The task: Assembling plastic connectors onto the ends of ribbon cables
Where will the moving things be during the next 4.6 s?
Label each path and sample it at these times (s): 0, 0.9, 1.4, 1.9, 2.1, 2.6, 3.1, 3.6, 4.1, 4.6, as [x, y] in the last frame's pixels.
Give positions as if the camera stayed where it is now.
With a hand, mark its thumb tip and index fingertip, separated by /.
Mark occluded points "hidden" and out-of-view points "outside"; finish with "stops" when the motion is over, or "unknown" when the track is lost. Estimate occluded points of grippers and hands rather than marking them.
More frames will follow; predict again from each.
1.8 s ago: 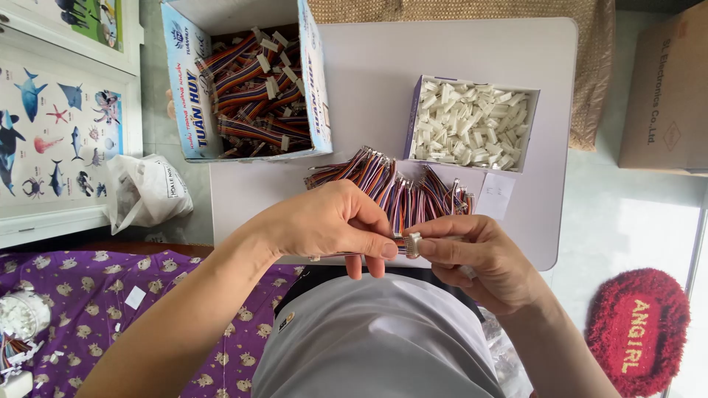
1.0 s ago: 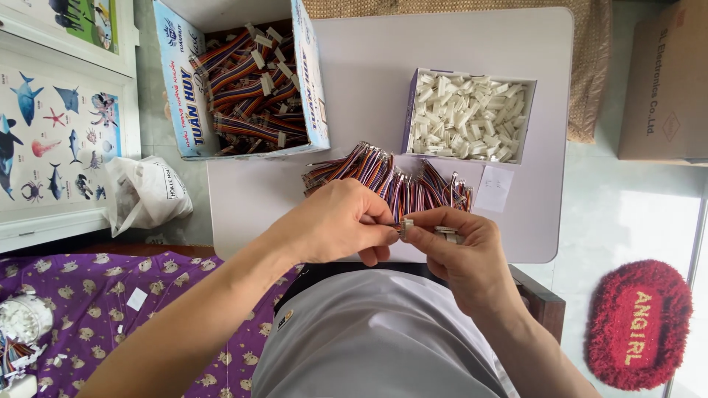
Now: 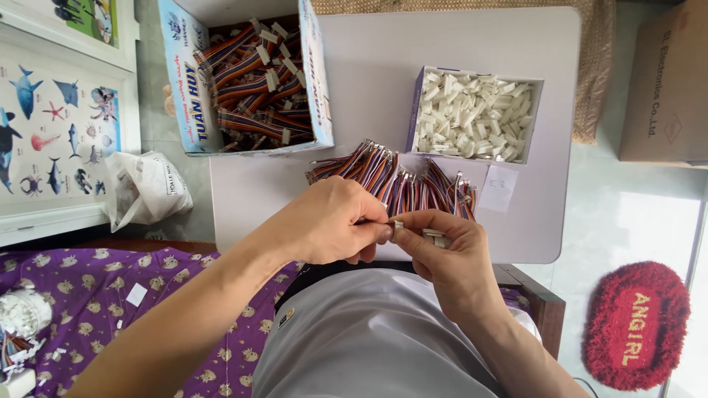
multicolored ribbon cable: hidden [401, 188] [390, 208] [384, 244] [388, 233] [375, 246] [370, 247] [356, 251] [360, 246] [363, 242]
handful of white connectors: [436, 237] [431, 243] hidden hidden hidden [452, 249] [452, 263] [449, 236] stops
left hand: [383, 232]/[380, 251] [395, 201]/[383, 208] [401, 186]/[414, 185] [417, 222]/[422, 227] [420, 224]/[425, 227] [403, 249]/[408, 256] [398, 248]/[404, 255] [393, 254]/[388, 261] [388, 251]/[392, 257] [392, 243]/[397, 253]
right hand: [393, 233]/[396, 227] [414, 198]/[402, 224] [393, 241]/[387, 245] [422, 194]/[414, 206] [424, 197]/[411, 213] [426, 220]/[416, 210] [413, 239]/[404, 228] [413, 247]/[406, 224] [416, 247]/[409, 225] [417, 241]/[411, 222]

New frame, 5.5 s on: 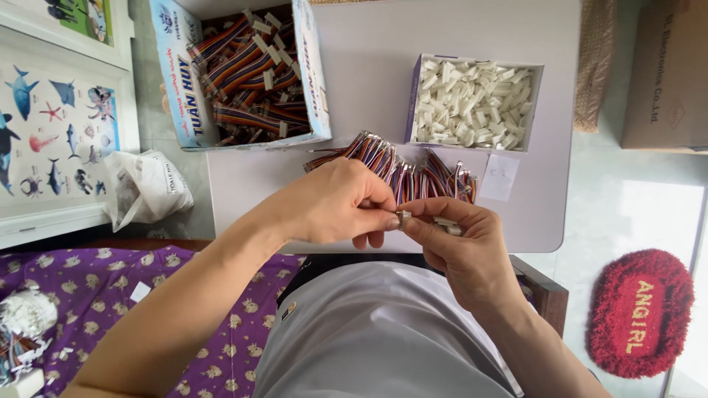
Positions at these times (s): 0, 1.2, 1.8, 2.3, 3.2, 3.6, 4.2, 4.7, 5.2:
multicolored ribbon cable: [363, 219] [362, 219] [321, 155] hidden hidden hidden hidden hidden hidden
multicolored ribbon cable: hidden hidden hidden hidden [389, 199] [387, 243] [374, 224] [377, 237] [371, 241]
white plastic connector: [405, 218] [404, 215] [354, 132] hidden hidden hidden hidden hidden hidden
white plastic connector: hidden hidden hidden hidden hidden hidden hidden [423, 226] [407, 229]
handful of white connectors: [448, 226] [444, 220] hidden hidden hidden hidden [447, 221] [452, 247] [433, 252]
left hand: [395, 224]/[396, 237] [382, 222]/[381, 227] [341, 152]/[352, 164] [375, 207]/[366, 196] [405, 183]/[415, 181] [419, 233]/[423, 243] [400, 216]/[404, 227] [409, 237]/[409, 251] [395, 245]/[393, 257]
right hand: [404, 224]/[408, 212] [402, 222]/[406, 209] [426, 179]/[416, 176] [434, 187]/[422, 189] [387, 235]/[386, 240] [407, 198]/[402, 204] [446, 197]/[417, 182] [419, 226]/[412, 210] [407, 229]/[384, 214]

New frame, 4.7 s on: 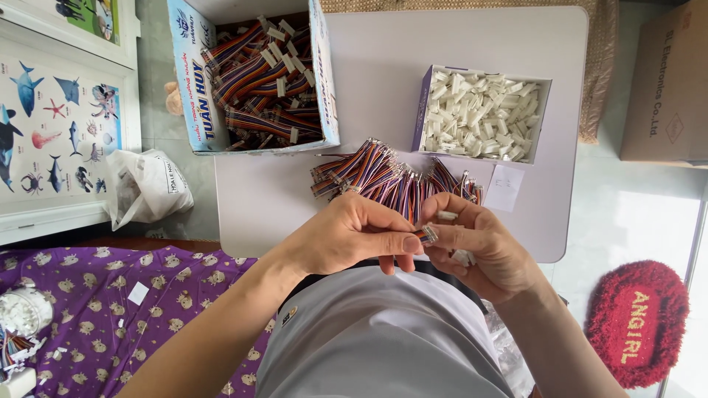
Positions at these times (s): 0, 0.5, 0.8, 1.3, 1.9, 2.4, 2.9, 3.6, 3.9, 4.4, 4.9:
multicolored ribbon cable: [387, 243] [382, 247] [373, 246] [363, 245] [369, 241] [372, 230] [375, 233] [370, 227] [364, 229] [289, 102] hidden
white plastic connector: [431, 233] [416, 236] [410, 235] [414, 235] [416, 236] [414, 226] [415, 228] [411, 225] [404, 228] [313, 76] hidden
handful of white connectors: [460, 254] [442, 259] [448, 240] [455, 245] [463, 250] [454, 234] [456, 231] [449, 232] [441, 235] [461, 236] [432, 241]
left hand: [421, 245]/[421, 258] [407, 252]/[404, 263] [401, 244]/[400, 255] [400, 251]/[396, 259] [401, 244]/[399, 250] [408, 236]/[405, 249] [399, 219]/[399, 242] [399, 226]/[398, 247] [397, 228]/[388, 249] [305, 102]/[309, 122] [357, 184]/[348, 188]
right hand: [428, 233]/[421, 216] [417, 236]/[394, 220] [414, 239]/[405, 227] [424, 241]/[413, 224] [426, 242]/[416, 227] [414, 233]/[420, 225] [414, 232]/[417, 220] [409, 232]/[413, 222] [399, 230]/[402, 222] [441, 193]/[434, 209] [408, 196]/[394, 203]

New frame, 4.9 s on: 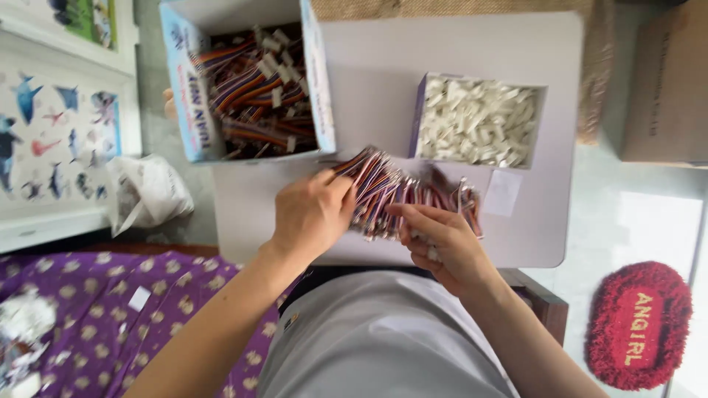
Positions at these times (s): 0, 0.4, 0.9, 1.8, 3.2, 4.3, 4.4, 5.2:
multicolored ribbon cable: hidden [380, 195] [389, 243] [385, 255] [370, 258] [367, 247] stops
white plastic connector: hidden hidden hidden [423, 230] [419, 249] [410, 245] [409, 242] [407, 239]
handful of white connectors: [429, 250] hidden hidden [459, 248] [465, 271] [457, 251] [452, 251] [448, 243]
left hand: [354, 193]/[345, 197] [395, 222]/[399, 220] [414, 231]/[428, 234] [410, 257]/[418, 262] [408, 262]/[406, 271] [404, 257]/[403, 261] [404, 254]/[401, 261] [397, 240]/[400, 258]
right hand: [405, 206]/[392, 212] [390, 225]/[381, 231] [434, 206]/[416, 208] [443, 227]/[429, 220] [432, 252]/[419, 237] [412, 248]/[412, 237] [410, 243]/[411, 234] [405, 243]/[408, 231]

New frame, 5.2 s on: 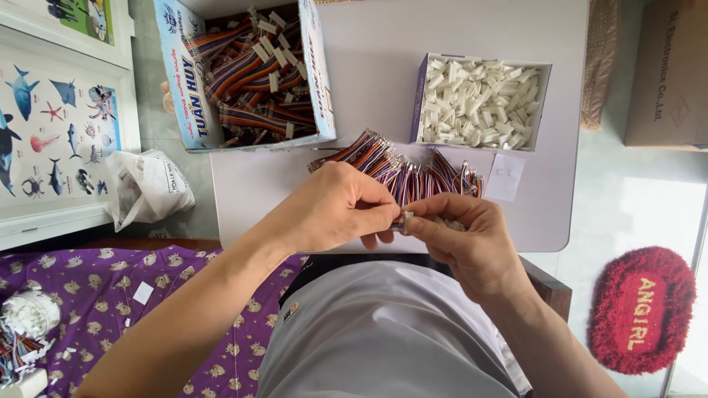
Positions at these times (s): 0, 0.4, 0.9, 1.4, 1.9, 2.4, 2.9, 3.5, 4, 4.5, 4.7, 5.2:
multicolored ribbon cable: [365, 226] [363, 226] [270, 96] hidden hidden hidden hidden hidden hidden hidden hidden hidden
multicolored ribbon cable: hidden hidden hidden hidden [374, 180] [378, 211] [388, 239] [388, 248] [401, 228] stops
white plastic connector: [406, 221] [403, 224] [300, 73] hidden hidden hidden hidden hidden hidden hidden hidden hidden
handful of white connectors: [448, 224] [444, 233] [471, 240] [444, 246] hidden hidden hidden hidden hidden hidden hidden hidden
left hand: [396, 221]/[399, 239] [390, 227]/[382, 251] [294, 88]/[294, 105] [345, 184]/[337, 189] [393, 212]/[398, 204] [396, 187]/[408, 184] [420, 226]/[413, 243] [422, 230]/[420, 236] [425, 213]/[432, 219] [425, 207]/[430, 208] [419, 211]/[423, 210] [426, 208]/[428, 208]
right hand: [405, 225]/[408, 214] [397, 226]/[398, 218] [448, 188]/[434, 195] [416, 197]/[403, 206] [390, 205]/[380, 207] [419, 211]/[407, 211] [402, 200]/[395, 193] [411, 195]/[393, 196] [430, 181]/[419, 210] [434, 179]/[436, 223] [433, 184]/[428, 210] [434, 188]/[425, 200]

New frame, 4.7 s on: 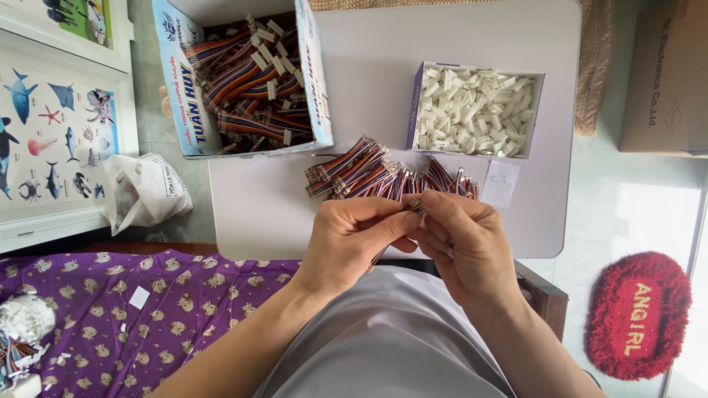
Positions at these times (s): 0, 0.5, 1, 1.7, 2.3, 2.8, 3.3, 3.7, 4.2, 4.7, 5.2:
multicolored ribbon cable: [393, 234] [393, 233] [395, 234] [394, 234] [389, 229] [385, 234] [373, 233] [366, 245] [351, 253] [347, 254] [343, 257]
white plastic connector: hidden hidden hidden hidden hidden hidden [408, 202] [404, 232] [405, 240] [404, 242] [407, 248]
left hand: [414, 219]/[418, 217] [421, 216]/[422, 216] [424, 215]/[425, 218] [422, 221]/[423, 220] [421, 215]/[422, 217] [413, 213]/[420, 214] [400, 229]/[407, 227] [397, 247]/[404, 247] [389, 252]/[386, 259] [389, 255]/[386, 260] [389, 259]/[388, 264]
right hand: [428, 192]/[423, 218] [429, 196]/[420, 208] [430, 199]/[421, 211] [433, 201]/[420, 212] [427, 200]/[424, 215] [422, 201]/[413, 208] [417, 213]/[403, 195] [414, 237]/[405, 223] [413, 245]/[402, 227] [412, 248]/[402, 229] [416, 254]/[407, 234]

